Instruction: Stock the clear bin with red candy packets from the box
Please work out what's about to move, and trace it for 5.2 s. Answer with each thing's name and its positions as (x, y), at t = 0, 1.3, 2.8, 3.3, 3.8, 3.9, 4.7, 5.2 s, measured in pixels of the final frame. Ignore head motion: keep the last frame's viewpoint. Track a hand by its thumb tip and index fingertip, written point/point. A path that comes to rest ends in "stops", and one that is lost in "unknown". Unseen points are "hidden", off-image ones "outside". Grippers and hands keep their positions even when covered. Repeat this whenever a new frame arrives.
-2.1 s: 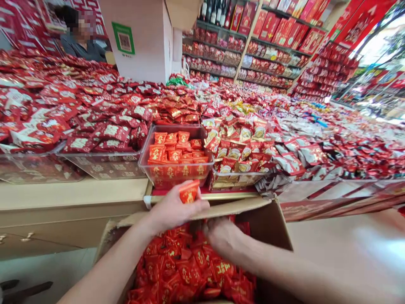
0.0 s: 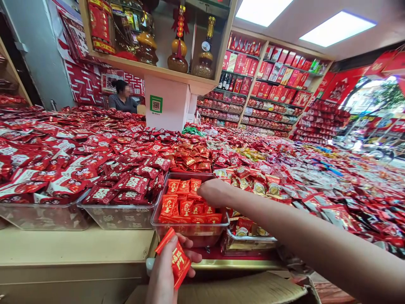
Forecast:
red candy packet: hidden hidden hidden outside (241, 252) (238, 246) (186, 203) (183, 202)
red candy packet: hidden hidden hidden outside (207, 261) (205, 254) (158, 256) (160, 255)
red candy packet: hidden hidden hidden hidden (218, 299) (212, 290) (168, 281) (165, 285)
left hand: (180, 236)/(183, 238) (179, 235)/(202, 252) outside outside/(240, 283) (228, 266)/(220, 251) (227, 260)/(219, 248) (178, 253)/(174, 248) (176, 253)/(174, 246)

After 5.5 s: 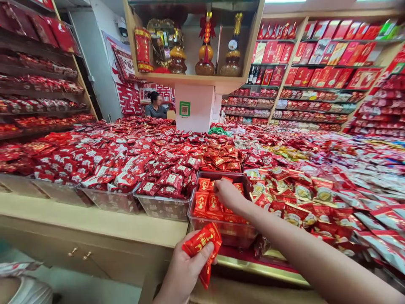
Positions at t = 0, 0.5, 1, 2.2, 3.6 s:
red candy packet: (200, 241) (205, 256) (229, 197) hidden hidden
red candy packet: (207, 269) (215, 278) (215, 267) (219, 264) (217, 178)
left hand: (215, 245)/(211, 241) (218, 253)/(222, 249) (217, 250)/(218, 242) (219, 257)/(214, 231) (217, 252)/(216, 252)
right hand: (216, 192)/(214, 194) (212, 246)/(215, 247) (234, 192)/(228, 194) (221, 246)/(221, 247) (220, 173)/(221, 173)

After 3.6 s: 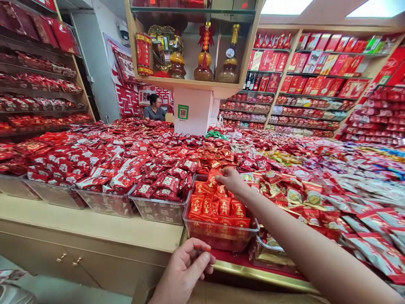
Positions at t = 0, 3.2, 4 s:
red candy packet: hidden outside (236, 257)
left hand: (211, 251)/(210, 251) outside/(267, 300) (239, 259)/(234, 258)
right hand: (216, 175)/(217, 175) outside (244, 265)/(243, 266)

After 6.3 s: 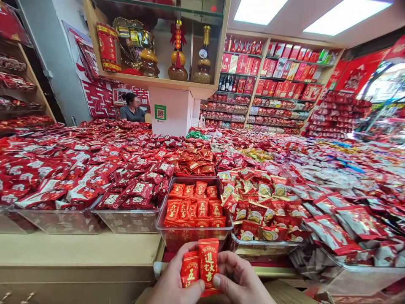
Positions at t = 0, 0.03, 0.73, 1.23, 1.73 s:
red candy packet: (209, 264) (210, 263) (203, 179) hidden hidden
red candy packet: (190, 271) (190, 271) (191, 273) (195, 277) (175, 269)
left hand: (207, 282)/(202, 247) (208, 281)/(202, 247) (207, 273)/(205, 259) (207, 278)/(209, 265) (175, 244)/(184, 232)
right hand: (214, 280)/(210, 267) (214, 279)/(211, 265) (200, 177)/(203, 176) (202, 186)/(204, 183) (199, 190)/(203, 191)

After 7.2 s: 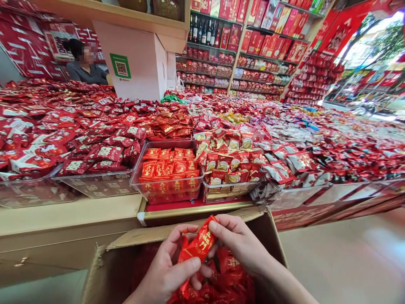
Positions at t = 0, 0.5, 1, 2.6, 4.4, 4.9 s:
red candy packet: (204, 241) (201, 234) (186, 231) (179, 166) hidden hidden
red candy packet: (185, 259) (179, 257) hidden (163, 170) hidden hidden
left hand: (204, 259)/(200, 231) (191, 258)/(199, 252) unknown
right hand: (210, 223)/(205, 239) (209, 230)/(203, 216) (188, 229)/(187, 220) (177, 158)/(176, 155) (201, 126)/(200, 122) (225, 126)/(214, 119)

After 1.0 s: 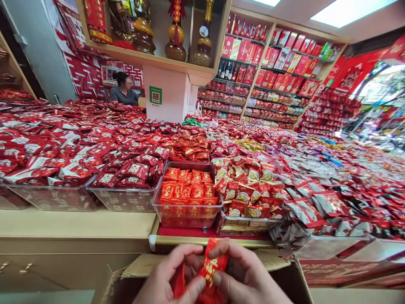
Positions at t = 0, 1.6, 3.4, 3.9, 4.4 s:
red candy packet: (213, 269) (199, 188) hidden hidden hidden
right hand: (217, 267)/(214, 256) (198, 179)/(197, 176) (224, 152)/(223, 147) (248, 154)/(237, 147) (246, 158)/(242, 154)

